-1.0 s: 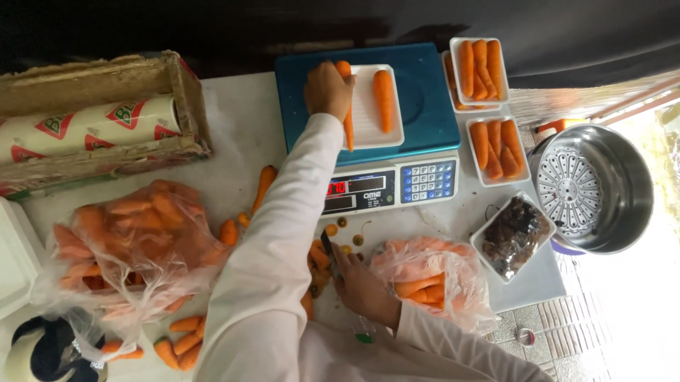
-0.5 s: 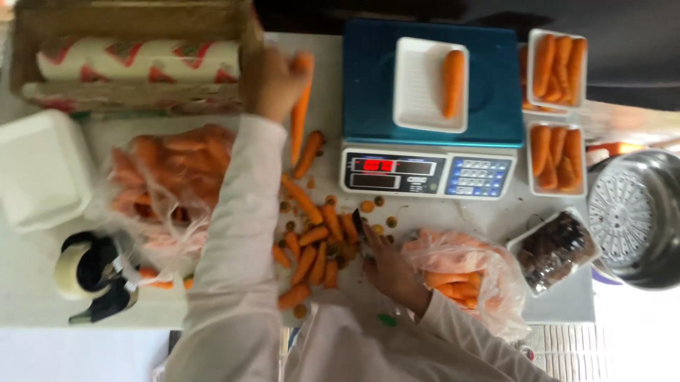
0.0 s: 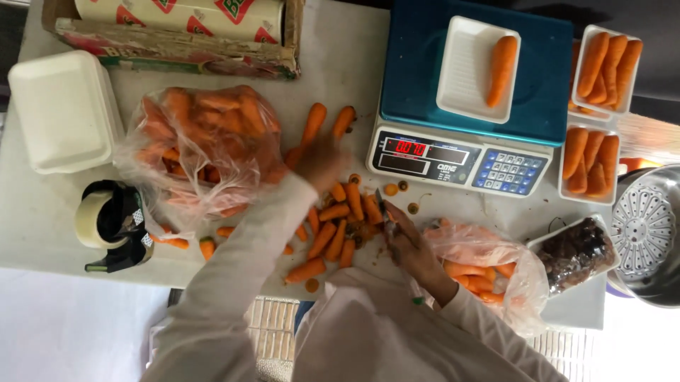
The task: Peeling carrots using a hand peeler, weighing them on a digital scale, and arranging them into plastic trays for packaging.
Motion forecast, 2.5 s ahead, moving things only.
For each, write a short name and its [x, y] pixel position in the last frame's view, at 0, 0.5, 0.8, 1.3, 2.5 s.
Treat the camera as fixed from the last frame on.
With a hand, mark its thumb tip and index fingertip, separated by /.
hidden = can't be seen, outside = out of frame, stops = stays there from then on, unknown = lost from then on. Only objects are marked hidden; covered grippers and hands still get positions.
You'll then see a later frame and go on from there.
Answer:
thick orange carrot: [335, 176] [343, 179] [363, 201] [375, 192] [388, 208]
green-handled knife: [389, 223] [425, 222] [415, 221] [427, 230] [427, 212]
left hand: [340, 131]/[333, 134] [343, 152]/[362, 155] [368, 177]/[389, 189] [381, 185]/[396, 179] [398, 217]/[402, 188]
right hand: [392, 230]/[387, 204] [431, 200]/[420, 171] [416, 221]/[410, 169] [429, 222]/[418, 172] [430, 218]/[416, 182]

